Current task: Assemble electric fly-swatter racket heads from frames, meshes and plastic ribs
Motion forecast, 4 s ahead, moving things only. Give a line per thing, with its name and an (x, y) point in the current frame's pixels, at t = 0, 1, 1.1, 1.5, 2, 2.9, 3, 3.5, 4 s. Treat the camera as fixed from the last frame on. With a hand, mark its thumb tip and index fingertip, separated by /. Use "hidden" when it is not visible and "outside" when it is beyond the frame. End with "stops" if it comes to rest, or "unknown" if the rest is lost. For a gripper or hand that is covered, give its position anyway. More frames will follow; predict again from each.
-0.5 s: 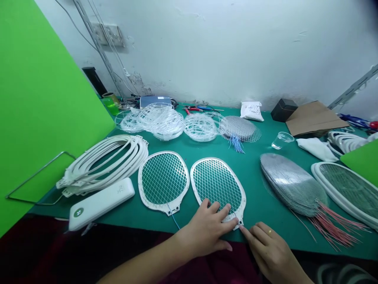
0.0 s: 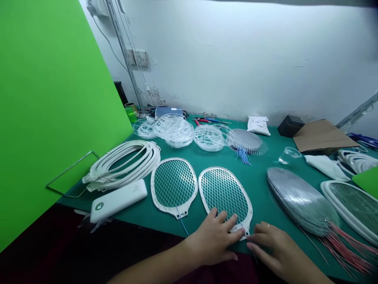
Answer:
translucent plastic rib insert: hidden hidden hidden hidden (170, 120) (209, 171) (198, 172) (185, 204) (190, 187)
right hand: (250, 237)/(244, 234) (223, 189)/(219, 180) (218, 177)/(215, 172) (194, 176)/(188, 175) (222, 190)/(216, 186) (212, 173)/(214, 160) (195, 192)/(192, 174) (195, 168)/(193, 161) (187, 159)/(183, 160)

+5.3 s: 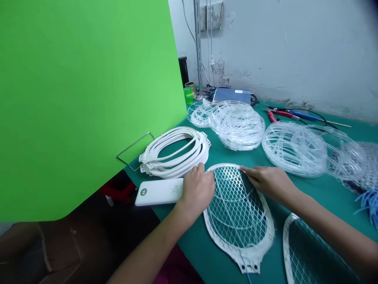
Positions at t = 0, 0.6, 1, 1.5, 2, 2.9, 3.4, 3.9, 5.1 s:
translucent plastic rib insert: (237, 209) (235, 206) (234, 207) (235, 206) (230, 197) stops
translucent plastic rib insert: (334, 150) (334, 150) (334, 150) (334, 150) (334, 150) (356, 134) outside hidden outside
left hand: (211, 178)/(212, 174) (235, 279)/(244, 272) (234, 278)/(244, 270) (234, 283)/(246, 271) (241, 270)/(247, 261) unknown
right hand: (249, 175)/(239, 169) (256, 261)/(241, 236) (249, 258)/(239, 249) (248, 251)/(241, 248) (276, 226)/(262, 211) (320, 150)/(314, 152) outside unknown

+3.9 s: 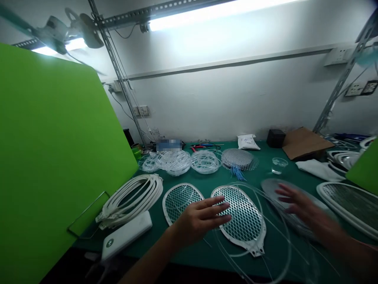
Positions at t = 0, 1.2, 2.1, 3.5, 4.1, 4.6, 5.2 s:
translucent plastic rib insert: (251, 233) (245, 217) (244, 215) (241, 213) stops
left hand: (218, 221)/(232, 219) (217, 198)/(212, 190) (217, 199)/(218, 196) (219, 181)/(220, 182) (221, 185)/(221, 191) stops
right hand: (291, 204)/(279, 187) (239, 185)/(237, 183) (241, 188)/(234, 186) (239, 186)/(233, 185) (241, 187)/(233, 186) (241, 186)/(234, 185) (235, 183)/(232, 181)

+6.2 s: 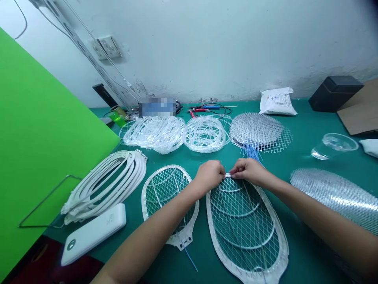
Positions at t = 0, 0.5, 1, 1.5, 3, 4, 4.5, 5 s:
translucent plastic rib insert: (246, 224) (247, 224) (243, 219) (244, 224) (243, 219) (238, 224) (237, 212) (233, 217)
left hand: (224, 175)/(225, 177) (221, 178)/(223, 182) (223, 176)/(222, 181) (223, 177)/(221, 181) outside outside unknown
right hand: (231, 176)/(231, 176) (230, 174)/(231, 174) (233, 176)/(232, 174) (224, 172)/(228, 172) (264, 271)/(261, 280) (224, 190)/(224, 177) (226, 186)/(225, 180) (258, 231)/(254, 213)

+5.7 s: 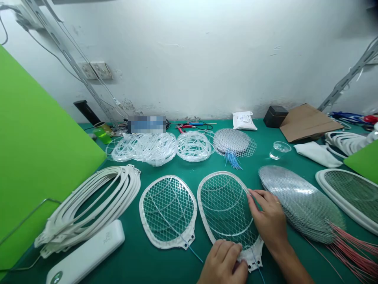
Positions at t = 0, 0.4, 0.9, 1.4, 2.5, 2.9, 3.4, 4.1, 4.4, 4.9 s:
white racket frame with mesh and blue wire: (227, 211) (230, 212) (230, 214) (240, 217) (238, 208) (235, 205) (234, 210) (240, 221) (242, 228) (236, 229)
translucent plastic rib insert: (227, 209) (230, 210) (229, 211) (240, 215) (239, 209) (237, 206) (235, 210) (239, 221) (241, 227) (235, 228)
left hand: (242, 258)/(246, 262) (245, 259)/(245, 262) (247, 267)/(248, 264) (246, 270)/(252, 268) (237, 238)/(237, 237) (240, 246)/(233, 241) (236, 251)/(229, 246) (212, 231)/(220, 240) (221, 244)/(218, 271) (244, 283)/(244, 273)
right hand: (250, 197)/(246, 191) (250, 189)/(248, 186) (243, 190)/(241, 190) (262, 221)/(258, 209) (262, 233)/(251, 230) (249, 245)/(248, 251) (263, 230)/(258, 230) (270, 236)/(267, 236) (269, 228)/(268, 227) (267, 236)/(261, 228)

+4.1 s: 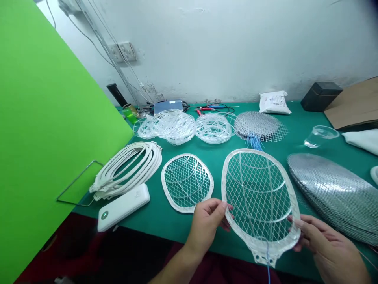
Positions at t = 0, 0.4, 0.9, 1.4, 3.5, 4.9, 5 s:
white racket frame with mesh and blue wire: (259, 197) (260, 204) (254, 206) (252, 201) stops
translucent plastic rib insert: (259, 196) (259, 203) (254, 204) (252, 199) stops
fine metal mesh with red wire: hidden hidden hidden hidden (306, 218) (252, 203) (252, 203)
left hand: (228, 201)/(235, 211) (235, 214)/(230, 236) (257, 251)/(256, 243) (254, 245)/(255, 242) (280, 224)/(275, 217) (246, 256)/(246, 235) (247, 255)/(246, 234)
right hand: (291, 219)/(287, 219) (291, 211)/(289, 212) (286, 220)/(280, 212) (282, 212)/(277, 201) (353, 234)/(336, 220) (268, 200)/(273, 192) (268, 200)/(276, 192)

